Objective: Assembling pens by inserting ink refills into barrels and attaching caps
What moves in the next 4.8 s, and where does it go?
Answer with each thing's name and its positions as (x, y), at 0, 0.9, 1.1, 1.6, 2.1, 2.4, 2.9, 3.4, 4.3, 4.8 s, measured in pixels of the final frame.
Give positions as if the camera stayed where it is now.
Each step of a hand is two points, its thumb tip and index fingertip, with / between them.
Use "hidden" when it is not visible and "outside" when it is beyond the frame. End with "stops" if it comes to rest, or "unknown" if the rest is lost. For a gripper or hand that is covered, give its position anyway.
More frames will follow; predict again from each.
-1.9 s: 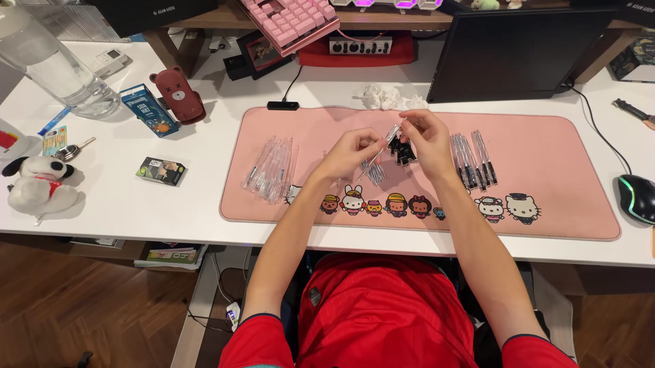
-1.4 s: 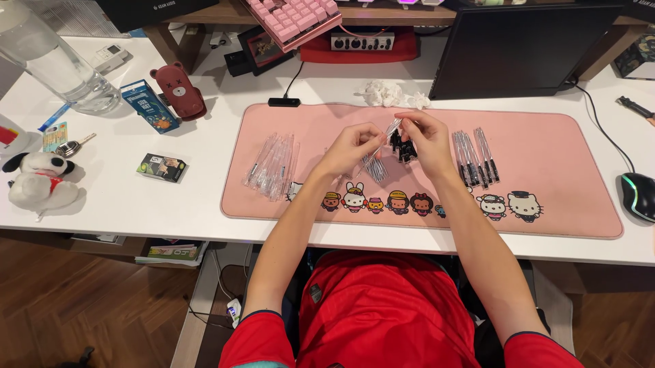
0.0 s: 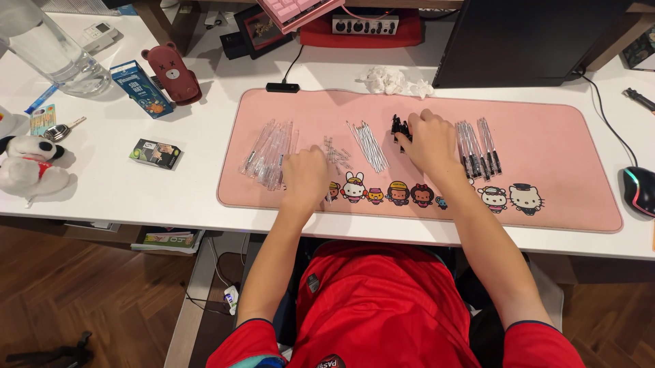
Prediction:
black pen grip tip: hidden (381, 103) (381, 107) (361, 89) (375, 94) (387, 98) (390, 118) (393, 113) (372, 98) (391, 119)
small crumpled white tissue: (420, 89) (420, 89) (420, 89) (418, 92) (425, 88) (412, 94) (400, 113) stops
left hand: (324, 162)/(317, 164) (380, 105)/(380, 104) (382, 98)/(382, 99) (359, 97)/(365, 94) (369, 106)/(368, 98) (382, 109)/(383, 102) (388, 123)/(390, 120) (386, 120)/(387, 112) (378, 102)/(382, 98) (394, 125)/(389, 117)
right hand: (398, 136)/(415, 136) (383, 119)/(384, 123) (388, 109)/(386, 114) (425, 93)/(429, 83) (427, 94)/(431, 90) (414, 98)/(410, 95) (399, 113)/(395, 111) (401, 112)/(399, 109) (401, 112)/(398, 109) (398, 114)/(394, 113)

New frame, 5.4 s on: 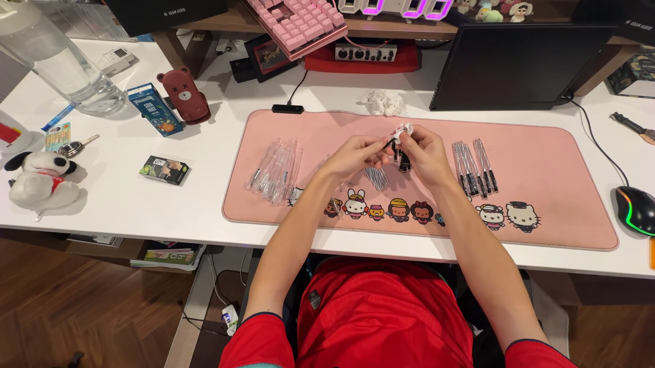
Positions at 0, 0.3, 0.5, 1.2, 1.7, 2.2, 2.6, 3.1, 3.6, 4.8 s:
black pen grip tip: (389, 142) (392, 143) (391, 141) (392, 139) (391, 137) (392, 137) (392, 138) (393, 134) (398, 129) (375, 109)
small crumpled white tissue: (403, 133) (402, 132) (401, 132) (403, 130) (402, 131) (403, 130) (402, 130) (404, 130) (407, 131) (412, 110)
left hand: (389, 138)/(393, 150) (388, 146)/(390, 152) (390, 146)/(387, 148) (390, 142)/(388, 148) (389, 142)/(385, 144) (387, 137)/(388, 146) (389, 145)/(385, 142) (389, 140)/(387, 143) (389, 138)/(389, 142) (370, 122)/(372, 127)
right hand: (401, 133)/(397, 133) (400, 134)/(397, 133) (399, 133)/(397, 133) (401, 131)/(398, 130) (400, 131)/(398, 131) (400, 130)/(398, 130) (400, 130)/(397, 130) (401, 130)/(399, 129) (403, 130)/(401, 130) (404, 116)/(409, 108)

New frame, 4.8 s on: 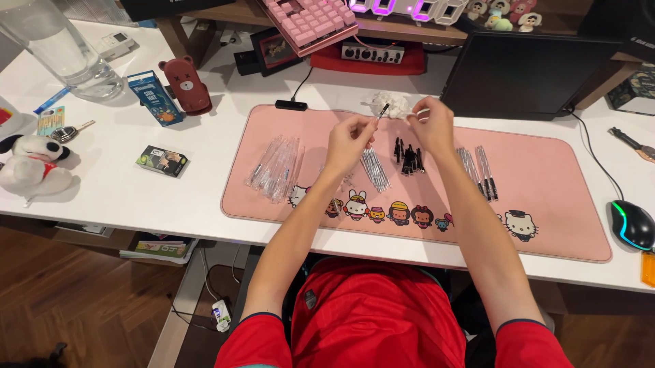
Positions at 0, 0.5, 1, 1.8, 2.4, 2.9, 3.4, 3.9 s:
clear pen barrel with refill: hidden hidden hidden hidden (363, 118) (395, 137) (400, 151) (400, 151)
black pen grip tip: (383, 110) (397, 123) (400, 132) (405, 129) (419, 123) (425, 121) stops
left hand: (377, 124)/(379, 128) (386, 134)/(387, 136) (395, 145)/(393, 145) (331, 176)/(327, 162) (368, 128)/(366, 107) (399, 135)/(404, 112) (404, 149)/(410, 139) (405, 149)/(410, 140)
right hand: (410, 119)/(416, 112) (411, 112)/(406, 109) (408, 125)/(408, 119) (416, 121)/(417, 116) (433, 115)/(433, 110) (438, 113)/(440, 107) stops

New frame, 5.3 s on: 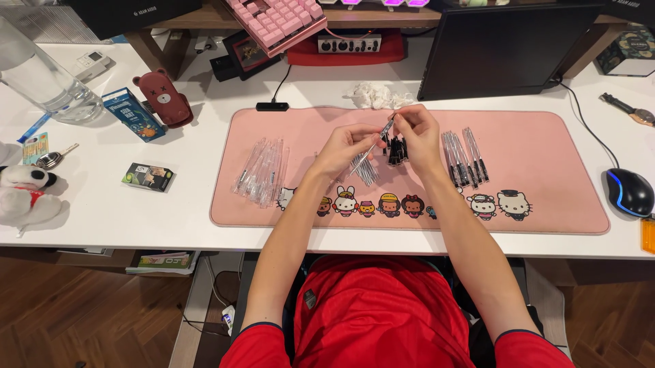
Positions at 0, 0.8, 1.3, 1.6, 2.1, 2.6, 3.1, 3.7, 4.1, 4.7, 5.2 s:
black pen grip tip: (388, 127) (392, 121) (396, 109) stops
right hand: (396, 114)/(397, 111) (399, 113)/(401, 105) (393, 119)/(402, 102) (394, 120)/(404, 105) (390, 120)/(402, 102) stops

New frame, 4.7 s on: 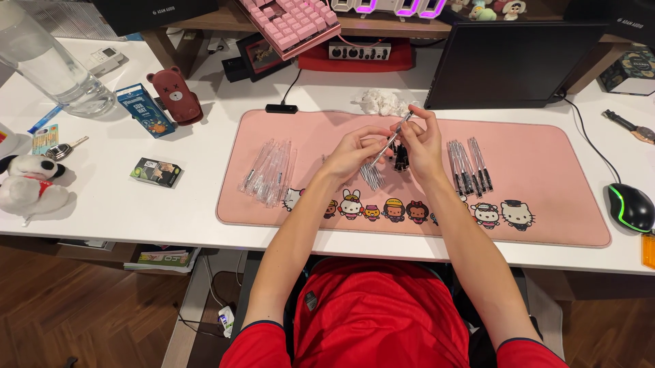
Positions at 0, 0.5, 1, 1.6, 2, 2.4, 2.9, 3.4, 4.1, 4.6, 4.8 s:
clear pen barrel with refill: (388, 144) (388, 143) (390, 124) (377, 122) (373, 133) (395, 138) (372, 124) (380, 131) (449, 113) (473, 154) (476, 153)
black pen grip tip: (406, 119) (407, 118) (418, 122) (402, 133) (378, 156) (371, 151) (353, 104) (369, 109) hidden hidden hidden
left hand: (387, 144)/(390, 133) (385, 141)/(389, 132) (329, 110)/(386, 123) (378, 128)/(381, 120) (374, 126)/(382, 125) (376, 128)/(390, 135) (366, 120)/(367, 112) (381, 126)/(382, 116) (396, 152)/(401, 134) (384, 136)/(386, 125) (380, 131)/(381, 121)
right hand: (405, 124)/(411, 108) (401, 123)/(411, 105) (411, 119)/(418, 108) (393, 131)/(404, 130) (401, 125)/(394, 123) (408, 119)/(401, 124) (385, 138)/(384, 131) (381, 144)/(384, 132) (444, 114)/(441, 112) (475, 155)/(480, 149) (474, 155)/(481, 150)

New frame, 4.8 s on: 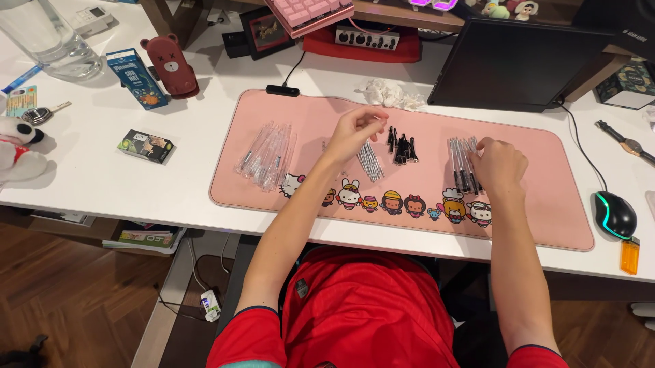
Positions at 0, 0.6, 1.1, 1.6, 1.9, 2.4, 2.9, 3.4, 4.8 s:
small crumpled white tissue: (411, 101) (402, 98) (399, 79) (389, 104) (389, 122) (428, 111) (451, 108) (447, 107) (421, 115)
left hand: (387, 123)/(389, 113) (357, 107)/(363, 110) (359, 109)/(364, 114) (382, 122)/(378, 105) (386, 126)/(385, 118) (391, 131)/(395, 124) (354, 110)/(350, 110) (297, 156)/(286, 152) (413, 133)/(410, 134)
right hand: (473, 155)/(480, 151) (398, 109)/(406, 88) (410, 73)/(412, 72) (400, 110)/(402, 97) (390, 126)/(390, 117) (421, 117)/(427, 108) (447, 112)/(451, 107) (441, 112)/(446, 107) (414, 121)/(414, 115)

